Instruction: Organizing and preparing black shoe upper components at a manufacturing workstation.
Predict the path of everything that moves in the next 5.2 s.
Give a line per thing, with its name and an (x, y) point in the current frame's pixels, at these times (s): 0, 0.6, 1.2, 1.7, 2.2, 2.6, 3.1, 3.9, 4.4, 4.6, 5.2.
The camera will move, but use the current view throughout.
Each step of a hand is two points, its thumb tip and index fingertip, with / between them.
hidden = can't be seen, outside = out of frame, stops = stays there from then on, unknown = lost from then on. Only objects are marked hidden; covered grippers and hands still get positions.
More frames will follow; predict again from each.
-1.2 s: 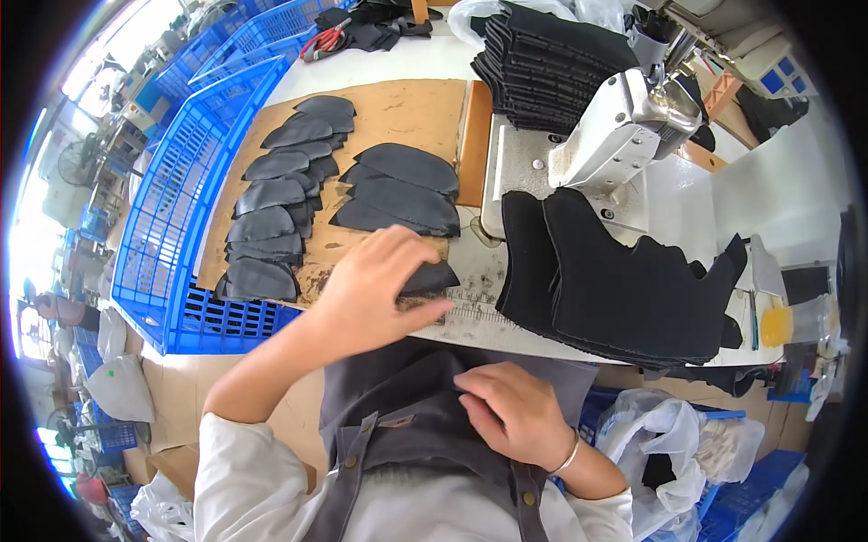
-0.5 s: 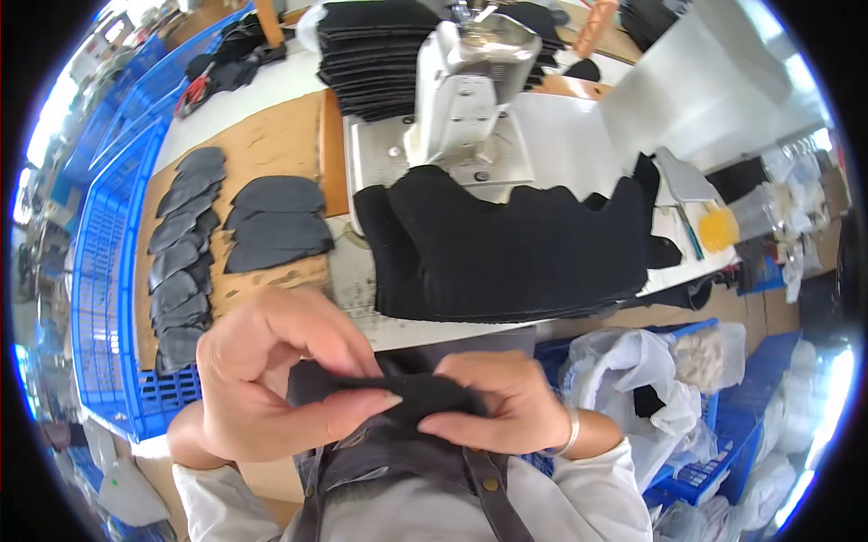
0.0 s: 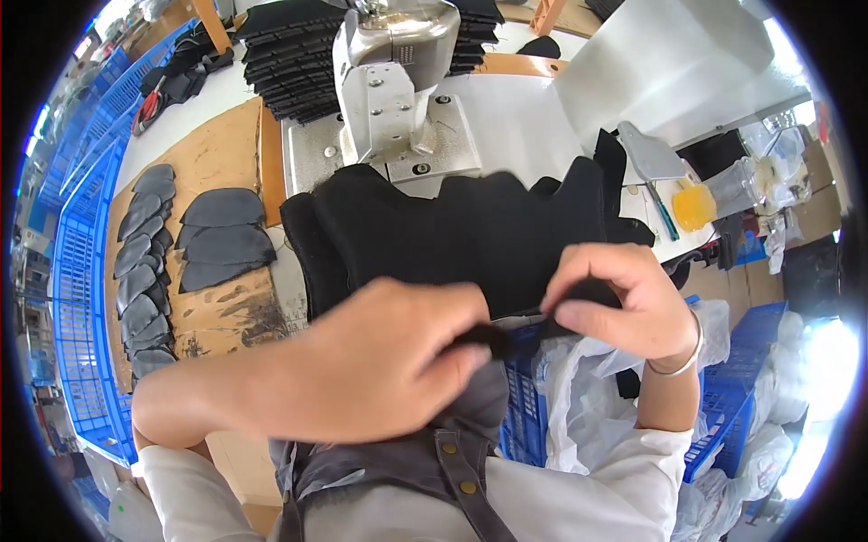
small dark curved reinforcement piece: (526, 331) (512, 248) (510, 250) (490, 253) (488, 252) (489, 252) (533, 240) (531, 255) (521, 260) (523, 258) (515, 260)
left hand: (472, 352)/(467, 326) (477, 265)/(400, 251) (475, 268)/(406, 240) (446, 263)/(387, 245) (439, 258)/(391, 246) (429, 270)/(400, 244) (475, 357)/(513, 233) (458, 366)/(507, 261) (453, 366)/(520, 290) (451, 363)/(525, 288) (448, 358)/(537, 286)
right hand: (557, 309)/(553, 294) (531, 276)/(547, 247) (529, 279)/(549, 251) (513, 284)/(539, 235) (514, 285)/(544, 241) (513, 284)/(543, 240) (519, 275)/(553, 239) (573, 249)/(588, 264) (570, 266)/(591, 269) (570, 267)/(591, 270) (574, 265)/(628, 209)

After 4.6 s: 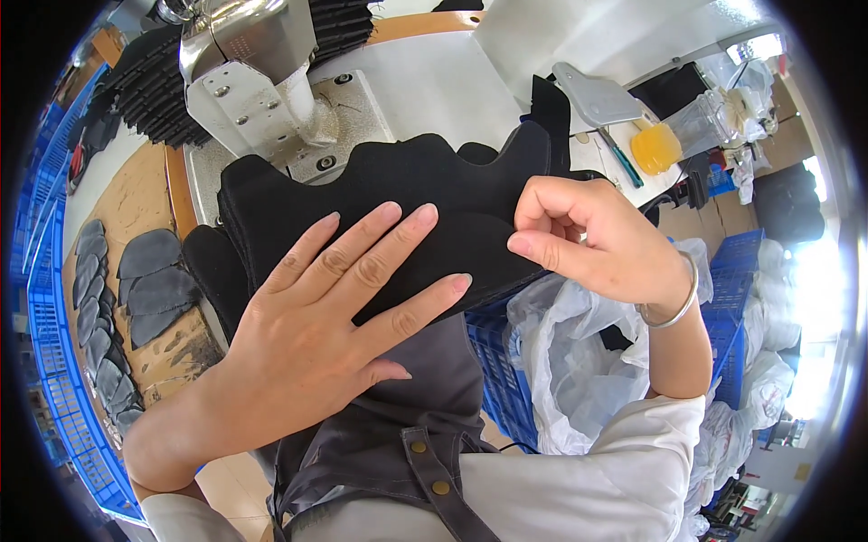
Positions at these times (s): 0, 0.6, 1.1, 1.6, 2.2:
small dark curved reinforcement piece: (452, 249) (443, 254) (488, 243) (506, 263) (487, 263)
large black shoe upper panel: (391, 224) (405, 230) (420, 207) (403, 210) (401, 211)
left hand: (394, 381)/(458, 286) (393, 372)/(471, 283) (468, 335)/(493, 199) (453, 344)/(521, 226) (454, 372)/(547, 270)
right hand: (512, 249)/(540, 247) (518, 243)/(577, 167) (563, 199)/(582, 131) (540, 183)/(533, 150) (558, 176)/(544, 140)

